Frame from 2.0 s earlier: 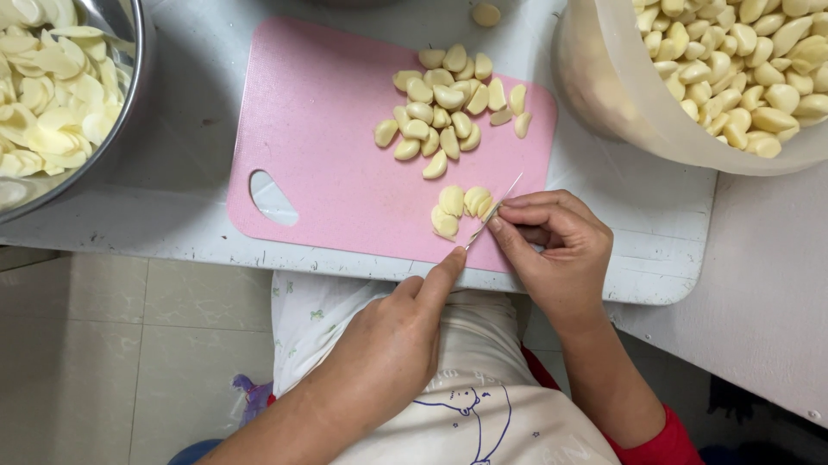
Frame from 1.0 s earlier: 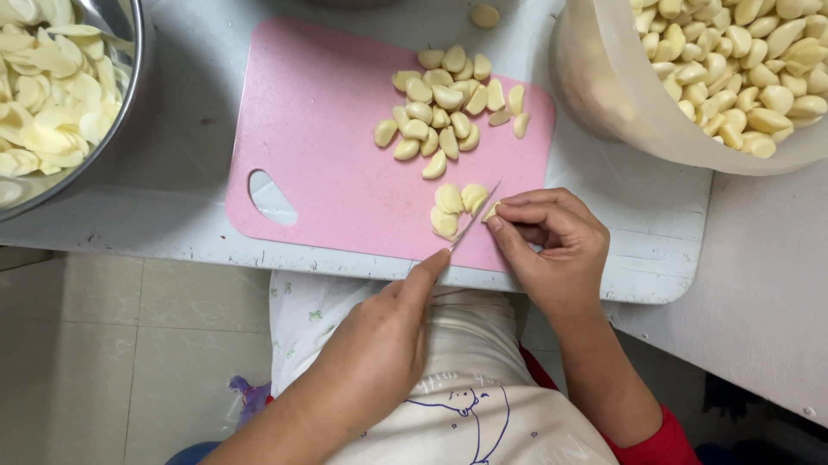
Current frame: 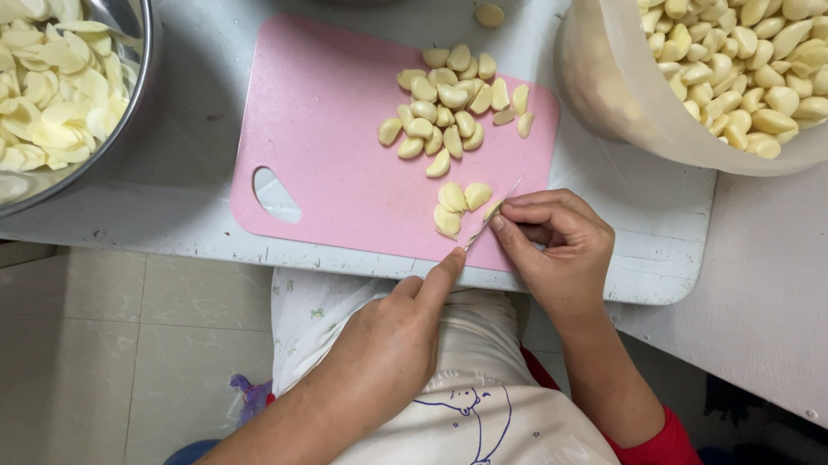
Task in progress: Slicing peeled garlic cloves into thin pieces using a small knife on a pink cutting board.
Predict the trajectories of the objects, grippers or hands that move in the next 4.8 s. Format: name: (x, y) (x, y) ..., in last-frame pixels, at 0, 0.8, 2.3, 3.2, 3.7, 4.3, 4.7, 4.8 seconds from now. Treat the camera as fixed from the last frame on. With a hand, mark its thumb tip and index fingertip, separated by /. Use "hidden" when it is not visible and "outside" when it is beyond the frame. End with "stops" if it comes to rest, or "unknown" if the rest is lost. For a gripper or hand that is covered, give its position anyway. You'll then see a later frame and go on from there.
small knife: (484, 226) (479, 222) (496, 210) (482, 233) (484, 228) (492, 214) (482, 225) (478, 229)
left hand: (416, 328)/(455, 250) (424, 311)/(455, 245) (429, 311)/(472, 233) (423, 337)/(452, 260) (424, 331)/(456, 254) (431, 311)/(471, 234) (419, 330)/(458, 251) (416, 333)/(455, 252)

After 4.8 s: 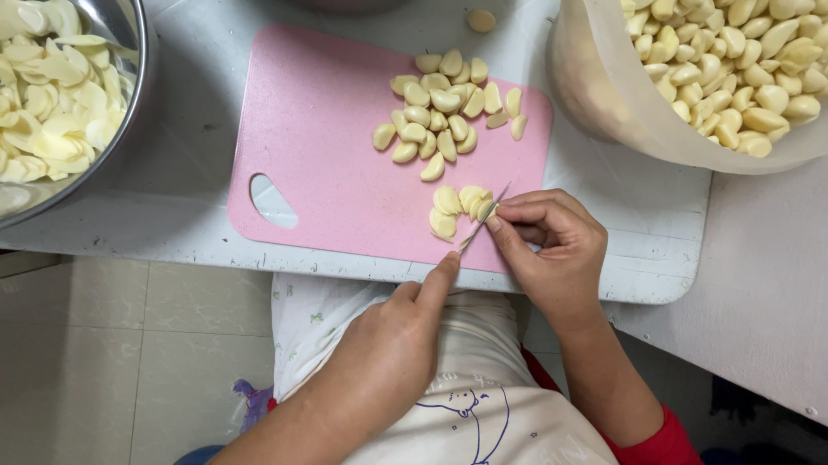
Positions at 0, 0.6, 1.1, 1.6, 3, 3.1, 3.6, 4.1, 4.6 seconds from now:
small knife: (475, 230) (462, 231) (457, 230) (462, 233) (461, 223) (459, 223) (470, 229) (479, 234) (474, 241)
peeled garlic clove: (490, 211) (516, 137) hidden hidden (523, 133) stops
peeled garlic clove: (492, 98) (492, 98) (492, 98) (501, 102) hidden hidden (495, 234) (491, 227) (489, 225)
left hand: (415, 334)/(453, 254) (424, 308)/(439, 256) (419, 308)/(436, 257) (423, 310)/(438, 260) (425, 297)/(440, 246) (423, 298)/(438, 245) (432, 306)/(445, 255) (435, 313)/(453, 257) (428, 327)/(450, 264)
right hand: (489, 218)/(500, 213) (524, 147)/(518, 128) (518, 122)/(501, 112) (499, 114)/(495, 81) (499, 275)/(484, 281) (503, 294)/(483, 307) (493, 252)/(505, 230) (487, 240)/(502, 225) (486, 235)/(501, 222)

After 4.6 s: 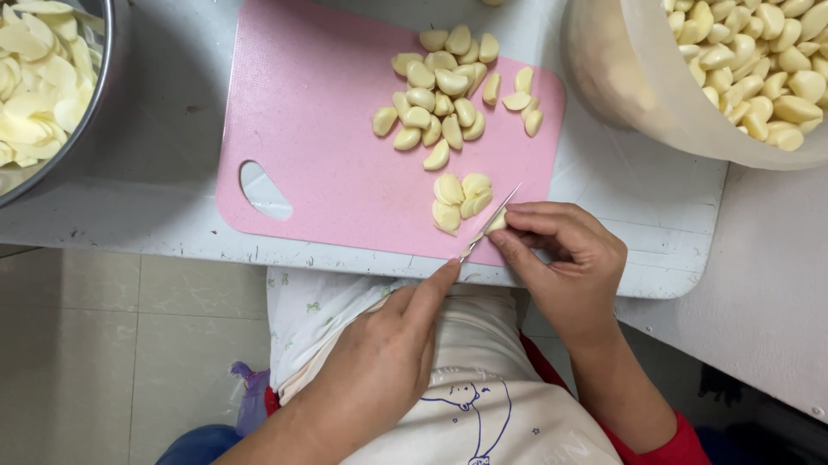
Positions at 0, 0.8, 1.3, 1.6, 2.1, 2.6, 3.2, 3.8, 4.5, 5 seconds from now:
left hand: (428, 327)/(452, 261) (417, 347)/(453, 270) (403, 358)/(449, 274) (404, 354)/(453, 272) (410, 339)/(459, 261) (412, 338)/(457, 259) (424, 310)/(455, 249) (407, 347)/(455, 264) (409, 340)/(451, 261) (410, 351)/(450, 270)

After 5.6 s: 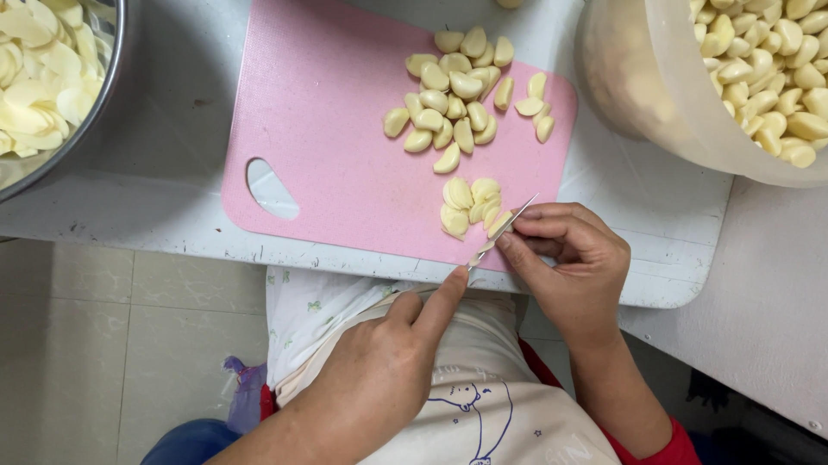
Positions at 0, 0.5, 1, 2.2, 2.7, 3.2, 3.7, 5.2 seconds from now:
small knife: (489, 244) (494, 235) (495, 223) (494, 236) (494, 237) (493, 230) (493, 225) (495, 232)
left hand: (409, 354)/(458, 272) (414, 343)/(464, 263) (414, 333)/(468, 250) (426, 338)/(464, 263) (421, 339)/(464, 262) (420, 338)/(464, 260) (421, 327)/(466, 251) (425, 337)/(466, 260)

